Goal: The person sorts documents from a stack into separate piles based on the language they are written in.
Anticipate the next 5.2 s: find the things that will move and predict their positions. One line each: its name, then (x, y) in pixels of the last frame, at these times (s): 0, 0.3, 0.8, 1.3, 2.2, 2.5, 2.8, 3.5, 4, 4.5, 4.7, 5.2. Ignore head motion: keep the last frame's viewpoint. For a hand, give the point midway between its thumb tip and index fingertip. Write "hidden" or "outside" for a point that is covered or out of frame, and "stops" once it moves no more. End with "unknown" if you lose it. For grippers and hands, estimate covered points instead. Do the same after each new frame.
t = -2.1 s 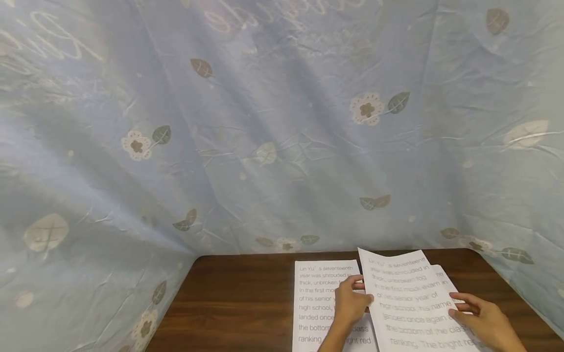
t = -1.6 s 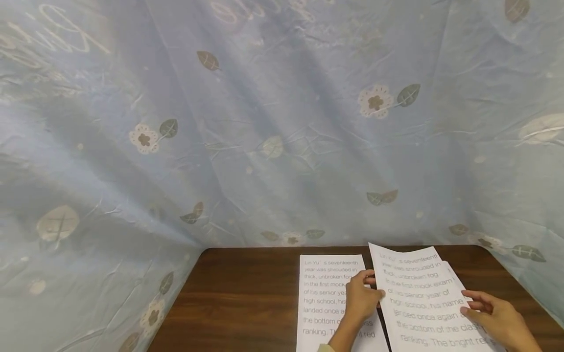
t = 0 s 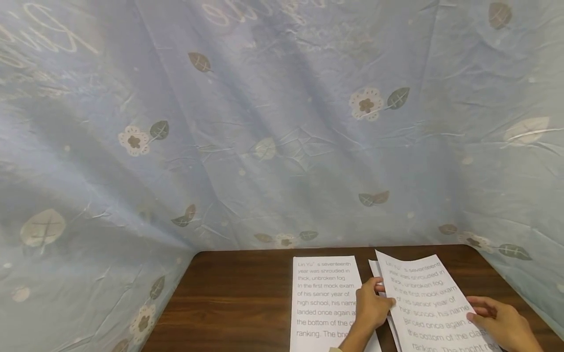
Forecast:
left hand: (388, 289) (386, 288) (382, 288) (365, 283) (322, 279) (312, 279) (302, 281) (294, 282) (297, 285) (299, 288) (299, 288) (301, 284)
right hand: (464, 307) (462, 307) (465, 309) (455, 301) (404, 290) (390, 291) (379, 290) (366, 294) (361, 297) (357, 300) (357, 300) (357, 294)

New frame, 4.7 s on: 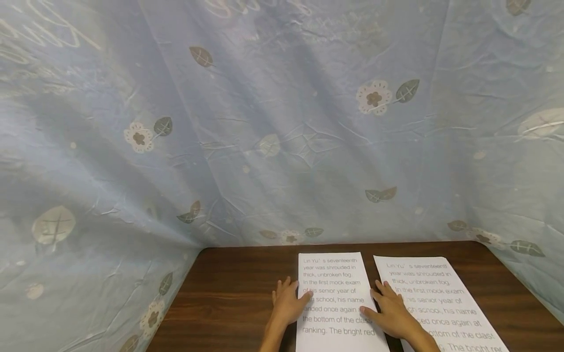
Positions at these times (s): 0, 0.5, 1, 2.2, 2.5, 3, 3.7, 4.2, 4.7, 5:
white sheet with English text: (337, 297) (337, 297) (339, 295) (369, 293) (382, 292) (399, 294) (418, 300) (429, 300) (434, 302) (434, 303)
left hand: (304, 285) (306, 281) (303, 281) (329, 278) (341, 276) (358, 278) (376, 283) (387, 286) (391, 288) (393, 289)
right hand: (363, 298) (363, 291) (364, 289) (401, 286) (413, 287) (433, 290) (452, 294) (458, 296) (466, 299) (466, 299)

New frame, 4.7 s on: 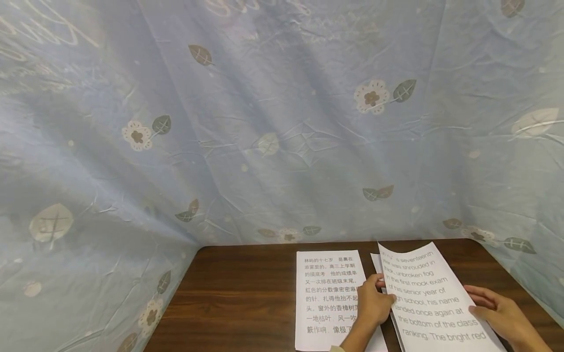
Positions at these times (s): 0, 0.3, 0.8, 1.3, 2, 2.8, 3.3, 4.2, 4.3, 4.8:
left hand: (389, 285) (390, 286) (390, 287) (388, 288) (360, 280) (319, 277) (304, 279) (304, 282) stops
right hand: (462, 295) (461, 296) (464, 297) (465, 297) (435, 285) (394, 282) (376, 284) (364, 296) stops

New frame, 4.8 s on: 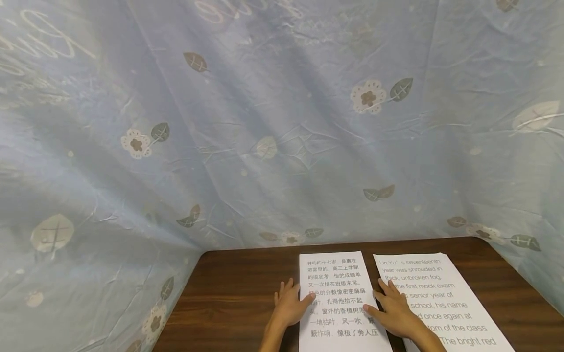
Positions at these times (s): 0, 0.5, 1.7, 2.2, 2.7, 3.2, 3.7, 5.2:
white sheet with Chinese text: (339, 297) (340, 296) (336, 292) (324, 287) (301, 291) (281, 295) (263, 299) (250, 307)
left hand: (307, 287) (306, 284) (299, 279) (286, 277) (266, 281) (248, 286) (231, 291) (218, 298)
right hand: (366, 298) (366, 292) (368, 285) (357, 283) (335, 284) (316, 288) (297, 289) (282, 299)

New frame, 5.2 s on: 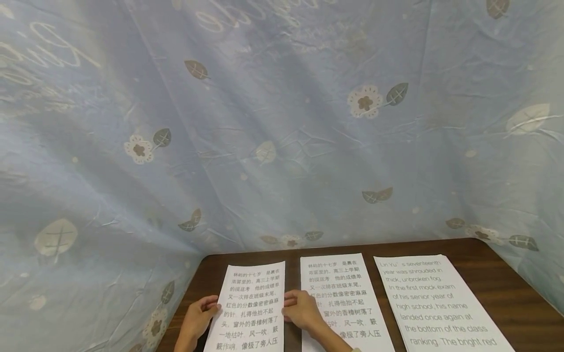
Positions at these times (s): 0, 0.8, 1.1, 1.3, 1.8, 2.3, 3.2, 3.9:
left hand: (219, 301) (229, 291) (250, 285) (262, 281) (284, 275) (299, 280) (310, 289) (310, 287)
right hand: (283, 302) (308, 294) (324, 290) (332, 287) (355, 285) (367, 288) (367, 296) (366, 293)

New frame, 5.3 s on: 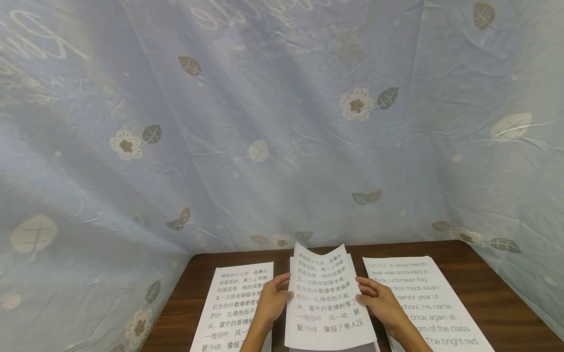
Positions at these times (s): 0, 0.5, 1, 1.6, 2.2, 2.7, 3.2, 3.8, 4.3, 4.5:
white sheet with Chinese text: (325, 296) (316, 290) (298, 292) (280, 294) (263, 303) (248, 309) (239, 310) stops
left hand: (291, 282) (278, 282) (262, 284) (244, 288) (228, 295) (215, 302) (208, 304) (205, 305) (212, 294) (221, 291)
right hand: (355, 286) (348, 285) (333, 287) (315, 289) (296, 294) (281, 300) (271, 302) (272, 304) (272, 304) (276, 301)

